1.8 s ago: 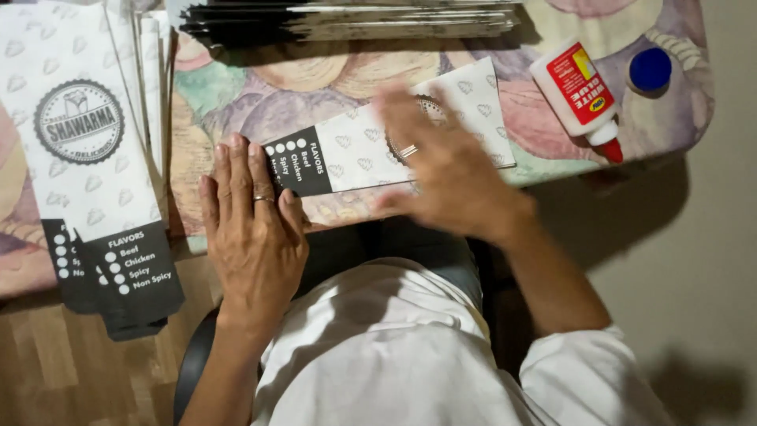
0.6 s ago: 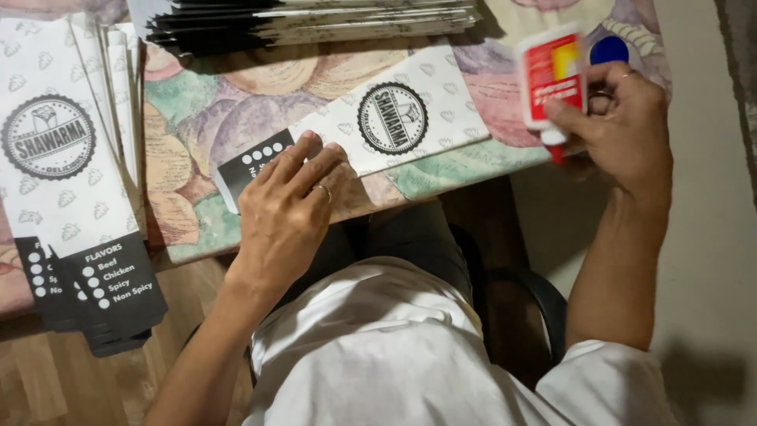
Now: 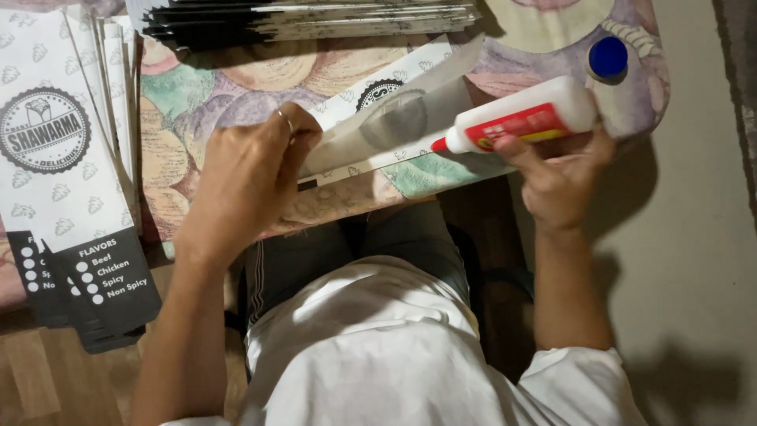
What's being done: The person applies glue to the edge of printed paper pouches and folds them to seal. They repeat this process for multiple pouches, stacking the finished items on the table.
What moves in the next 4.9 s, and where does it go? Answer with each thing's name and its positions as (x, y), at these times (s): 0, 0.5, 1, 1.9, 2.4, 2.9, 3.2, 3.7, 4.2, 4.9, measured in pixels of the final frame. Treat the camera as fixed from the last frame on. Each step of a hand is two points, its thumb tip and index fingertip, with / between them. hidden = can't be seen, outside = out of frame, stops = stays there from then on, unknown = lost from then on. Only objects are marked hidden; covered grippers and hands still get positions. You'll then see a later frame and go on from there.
white glue bottle: (520, 118) (534, 116) (332, 168) (404, 185) (481, 166) (548, 119) (549, 110) (549, 92) stops
printed shawarma paper pouch: (367, 128) (362, 127) (347, 115) (352, 124) (349, 125) (317, 134) (342, 137) (342, 137) (347, 143) (18, 177)
left hand: (306, 132)/(307, 137) (299, 113)/(295, 127) (298, 114)/(283, 123) (322, 175)/(321, 196) (318, 194)/(340, 165) (291, 240)/(261, 191) (301, 229)/(293, 185) (338, 221)/(304, 174) (362, 208)/(359, 172) outside
right hand: (504, 140)/(587, 97) (526, 130)/(600, 113) (329, 202)/(359, 149) (402, 199)/(391, 140) (480, 179)/(493, 146) (541, 117)/(562, 100) (535, 99)/(524, 58) (451, 156)/(455, 134) (415, 120)/(445, 47) outside

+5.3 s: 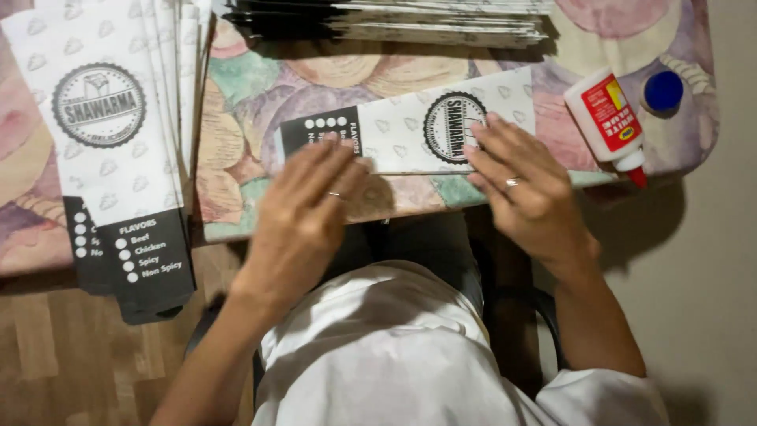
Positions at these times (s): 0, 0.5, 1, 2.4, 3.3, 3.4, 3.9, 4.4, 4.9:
white glue bottle: (606, 121) (606, 121) (606, 121) (606, 121) (606, 121) (606, 121) (611, 119) (675, 122) (626, 128)
printed shawarma paper pouch: (408, 131) (424, 128) (428, 130) (421, 132) (426, 131) (429, 131) (432, 126) (436, 127) (433, 120)
left hand: (342, 194)/(370, 164) (363, 176)/(377, 167) (371, 170)/(383, 161) (324, 164)/(294, 122) (321, 164)/(291, 114) (323, 164)/(292, 106) (391, 169)/(396, 150) (375, 134)/(380, 142) (369, 112)/(356, 131)
right hand: (469, 175)/(467, 151) (499, 169)/(495, 162) (498, 164)/(497, 163) (474, 178)/(509, 69) (461, 252)/(485, 168) (488, 240)/(517, 176) (600, 143)/(637, 105) (654, 140)/(715, 129) (604, 139)/(679, 139)

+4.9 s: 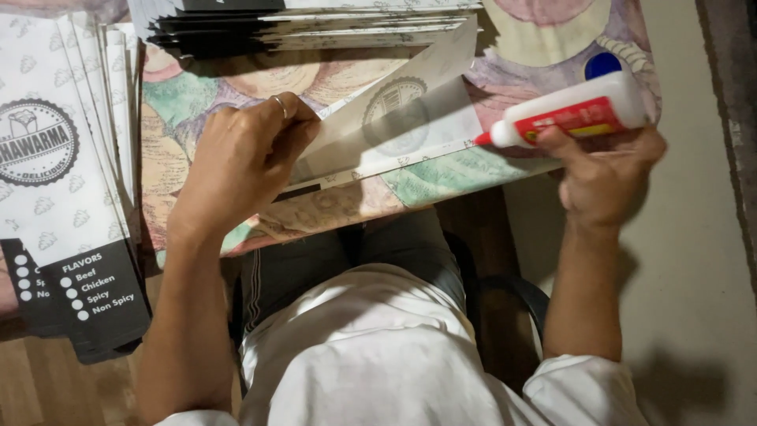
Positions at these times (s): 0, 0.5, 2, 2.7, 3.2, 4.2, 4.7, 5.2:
white glue bottle: (568, 115) (479, 133) (551, 151) (549, 116) stops
printed shawarma paper pouch: (364, 128) (356, 132) (358, 133) (353, 140) (357, 164) (54, 185) stops
printed shawarma paper pouch: hidden hidden hidden outside outside (359, 133) stops
left hand: (310, 124)/(299, 144) (307, 122)/(287, 145) (347, 226)/(349, 185) (296, 254)/(281, 202) (357, 212)/(371, 172) (316, 191)/(326, 177) (315, 185)/(326, 175) (315, 205)/(324, 205)
right hand: (550, 127)/(619, 121) (464, 157)/(532, 129) (550, 160)/(553, 116) (418, 174)/(414, 159) (391, 31)/outside (436, 156)/(428, 156) (436, 155)/(428, 157) (403, 172)/(396, 80)

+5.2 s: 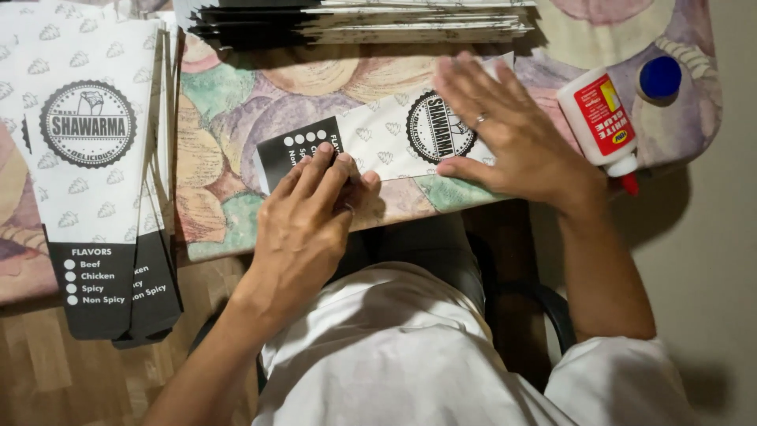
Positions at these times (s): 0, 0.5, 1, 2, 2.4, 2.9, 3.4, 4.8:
white glue bottle: (601, 121) (601, 121) (601, 121) (601, 121) (601, 121) (601, 119) (666, 147) (368, 172)
printed shawarma paper pouch: (396, 135) (398, 136) (395, 135) (399, 138) (400, 133) (404, 132) (406, 130) (392, 111)
left hand: (345, 203)/(354, 203) (386, 163)/(360, 103) (309, 194)/(319, 162) (337, 180)/(297, 121) (327, 182)/(297, 124) (369, 185)/(379, 156) (354, 148)/(362, 158) (337, 106)/(324, 125)
right hand: (436, 173)/(437, 75) (446, 172)/(450, 73) (448, 169)/(456, 71) (469, 170)/(481, 72) (438, 233)/(464, 157) (591, 146)/(643, 85) (645, 166)/(725, 156) (357, 204)/(397, 173)

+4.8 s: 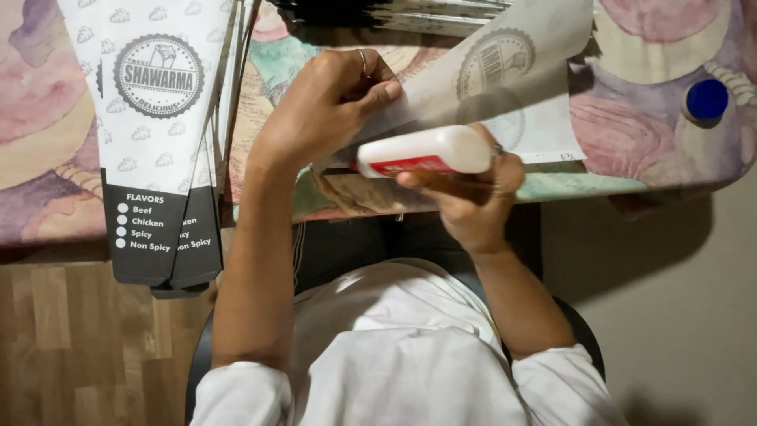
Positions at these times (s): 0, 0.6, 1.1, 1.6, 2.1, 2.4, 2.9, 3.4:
white glue bottle: (423, 154) (473, 192) (577, 198) (612, 192) (637, 147) (656, 115) stops
printed shawarma paper pouch: (455, 97) (462, 119) (458, 123) (455, 127) (152, 99) (153, 123) stops
printed shawarma paper pouch: outside outside outside outside outside outside (452, 125) (455, 126)
left hand: (401, 88)/(384, 105) (410, 177)/(409, 163) (359, 213)/(377, 164) (437, 204)/(445, 162) (114, 145)/(73, 116) (135, 156)/(110, 144) (384, 174)/(398, 155) (383, 165)/(397, 157)
right hand: (403, 187)/(446, 161) (472, 209)/(468, 132) (580, 204)/(575, 154) (620, 199)/(629, 171) (602, 33)/outside (518, 4)/outside (511, 170)/(509, 158) (533, 167)/(531, 166)

